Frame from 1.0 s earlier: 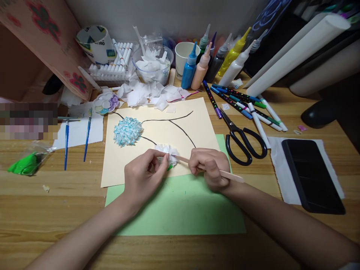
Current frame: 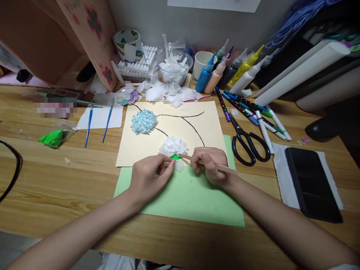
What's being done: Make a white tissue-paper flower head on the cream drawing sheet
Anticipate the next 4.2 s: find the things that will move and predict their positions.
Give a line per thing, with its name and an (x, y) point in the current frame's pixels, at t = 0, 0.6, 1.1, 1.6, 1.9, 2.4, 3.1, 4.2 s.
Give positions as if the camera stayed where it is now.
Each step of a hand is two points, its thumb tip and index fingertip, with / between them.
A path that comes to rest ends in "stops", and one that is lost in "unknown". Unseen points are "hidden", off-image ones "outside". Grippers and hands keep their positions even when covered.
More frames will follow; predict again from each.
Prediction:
pink plastic sculpting tool: (207, 164) (209, 174) (205, 168) (207, 165) (205, 160) (206, 154) (215, 152) (204, 158)
small white tissue-paper piece: (179, 165) (178, 161) (178, 154) stops
left hand: (172, 163)/(172, 165) (175, 154)/(172, 157) (172, 150)/(170, 149) (165, 145)/(166, 149) (165, 145)/(166, 150) (163, 143)/(163, 151) (172, 100)/(170, 100) (172, 154)/(168, 158)
right hand: (201, 153)/(196, 172) (206, 169)/(200, 183) (195, 160)/(193, 175) (201, 150)/(196, 172) (198, 146)/(193, 168) (201, 139)/(195, 163) (219, 135)/(203, 158) (202, 146)/(192, 165)

